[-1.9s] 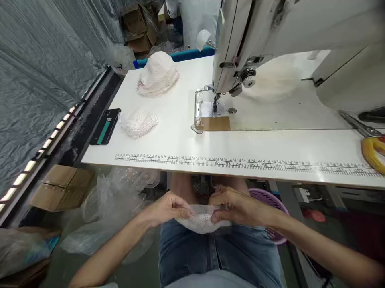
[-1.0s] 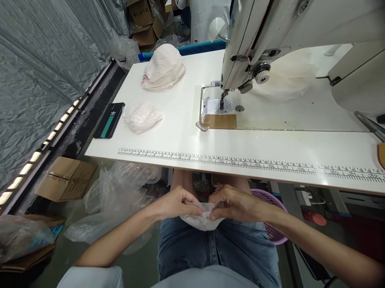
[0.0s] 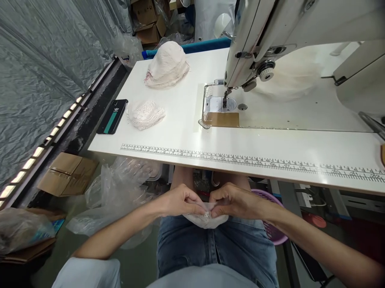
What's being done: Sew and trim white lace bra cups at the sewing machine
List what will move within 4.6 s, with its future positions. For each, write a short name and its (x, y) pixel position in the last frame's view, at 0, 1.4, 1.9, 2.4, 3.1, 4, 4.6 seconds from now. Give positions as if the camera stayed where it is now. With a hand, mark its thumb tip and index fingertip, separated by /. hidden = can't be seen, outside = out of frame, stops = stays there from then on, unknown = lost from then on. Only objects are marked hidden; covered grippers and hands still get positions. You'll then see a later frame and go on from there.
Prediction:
white lace cup piece with mesh lining: (206, 216) (214, 212) (213, 211) (211, 212) (208, 215) (197, 188) (208, 204)
left hand: (208, 213)/(208, 213) (210, 218)/(210, 209) (208, 218)/(207, 215) (207, 214)/(208, 212) (205, 219)/(207, 216) (201, 182)/(196, 185) (191, 202)/(201, 206)
right hand: (209, 216)/(213, 217) (226, 216)/(224, 218) (223, 216)/(224, 219) (224, 216)/(225, 220) (214, 218)/(217, 221) (197, 200)/(195, 188) (217, 202)/(216, 204)

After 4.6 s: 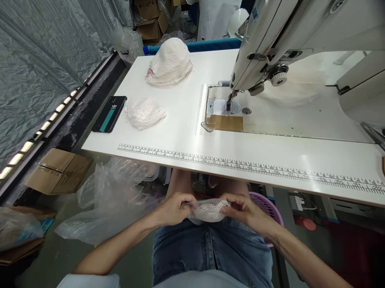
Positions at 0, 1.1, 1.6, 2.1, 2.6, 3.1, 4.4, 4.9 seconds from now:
white lace cup piece with mesh lining: (209, 210) (209, 223) (212, 221) (211, 223) (208, 223) (213, 228) (210, 227) (207, 227)
left hand: (191, 207)/(200, 212) (198, 230)/(202, 224) (204, 232)/(208, 222) (202, 228)/(211, 223) (198, 238)/(209, 227) (210, 241)/(213, 232) (204, 238)/(206, 233) (200, 235)/(204, 231)
right hand: (219, 209)/(216, 211) (217, 220)/(218, 222) (217, 220)/(218, 221) (219, 226)/(217, 222) (213, 226)/(215, 224) (219, 232)/(222, 229) (218, 232)/(217, 227) (218, 236)/(215, 229)

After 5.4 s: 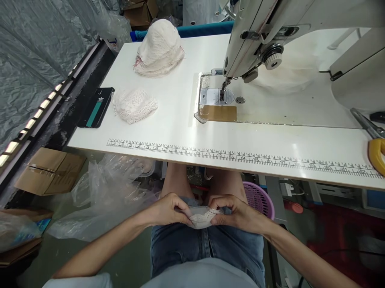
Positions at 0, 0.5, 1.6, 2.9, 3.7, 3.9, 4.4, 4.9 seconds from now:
white lace cup piece with mesh lining: (202, 217) (201, 217) (199, 216) (196, 216) stops
left hand: (195, 226)/(197, 222) (193, 226)/(196, 222) (193, 225)/(194, 222) (193, 226)/(197, 216) (190, 232)/(202, 211) (186, 229)/(200, 211) (187, 236)/(196, 223) (195, 224)/(186, 222)
right hand: (211, 222)/(211, 221) (209, 220)/(206, 220) (210, 218)/(203, 200) (207, 212)/(211, 215) (205, 209)/(215, 210) (205, 209)/(214, 207) (199, 217)/(196, 204) (200, 214)/(205, 207)

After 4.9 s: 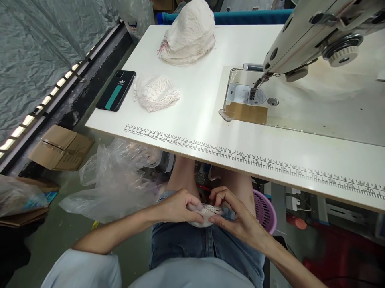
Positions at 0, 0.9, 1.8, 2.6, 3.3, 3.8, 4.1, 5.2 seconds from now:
white lace cup piece with mesh lining: (206, 215) (208, 218) (223, 199) (243, 215) (228, 211) (226, 207) (223, 206) (240, 227)
white lace panel: hidden hidden (189, 172) (181, 124) stops
left hand: (206, 224)/(195, 219) (207, 223)/(206, 216) (198, 160)/(196, 158) (254, 216)/(239, 209) (252, 224)/(240, 212) (243, 214)/(231, 211) (228, 214)/(228, 214) (245, 229)/(239, 231)
right hand: (212, 215)/(218, 209) (219, 206)/(212, 212) (251, 201)/(244, 204) (269, 202)/(260, 201) (247, 212)/(239, 209) (250, 211)/(247, 216) (238, 210)/(233, 212) (260, 228)/(259, 238)

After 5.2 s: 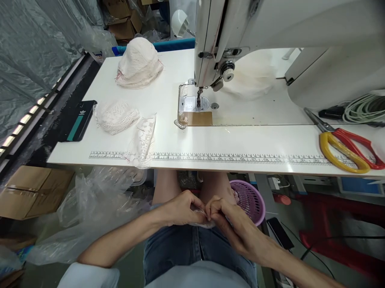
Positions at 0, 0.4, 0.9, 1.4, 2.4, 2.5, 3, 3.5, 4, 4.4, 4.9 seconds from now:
white lace cup piece with mesh lining: (205, 220) (202, 217) (203, 207) (202, 205) (208, 205) (210, 207) (207, 205) (207, 206) (209, 203) (204, 217) (204, 217)
left hand: (212, 221)/(209, 224) (210, 217)/(206, 219) (208, 205)/(207, 211) (202, 206)/(206, 209) (207, 210)/(208, 211) (208, 210)/(209, 210) (204, 208)/(208, 210) (201, 209)/(208, 211) (200, 205)/(207, 208) (211, 221)/(202, 224) (209, 225)/(200, 221)
right hand: (216, 216)/(215, 225) (257, 205)/(240, 200) (212, 210)/(214, 208) (213, 206)/(211, 209) (234, 196)/(231, 203) (224, 204)/(222, 211) (213, 216)/(207, 216) (222, 209)/(220, 219) (245, 204)/(246, 205) (211, 212)/(215, 221) (209, 213)/(212, 219)

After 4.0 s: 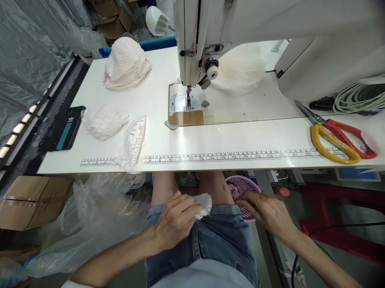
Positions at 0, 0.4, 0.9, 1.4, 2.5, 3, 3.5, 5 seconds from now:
white lace cup piece with mesh lining: (203, 205) (199, 219) (198, 219) (197, 219) (195, 215) (195, 211) (197, 207) (201, 218)
left hand: (194, 207)/(202, 210) (205, 222)/(197, 226) (203, 227)/(195, 223) (202, 224)/(195, 223) (205, 216)/(200, 213) (205, 214)/(199, 211) (204, 213)/(198, 214) (199, 231)/(196, 226)
right hand: (240, 202)/(243, 202) (205, 214)/(209, 223) (203, 215)/(207, 220) (204, 211)/(206, 216) (210, 212)/(204, 215) (206, 211)/(202, 212) (207, 202)/(207, 210) (203, 214)/(212, 218)

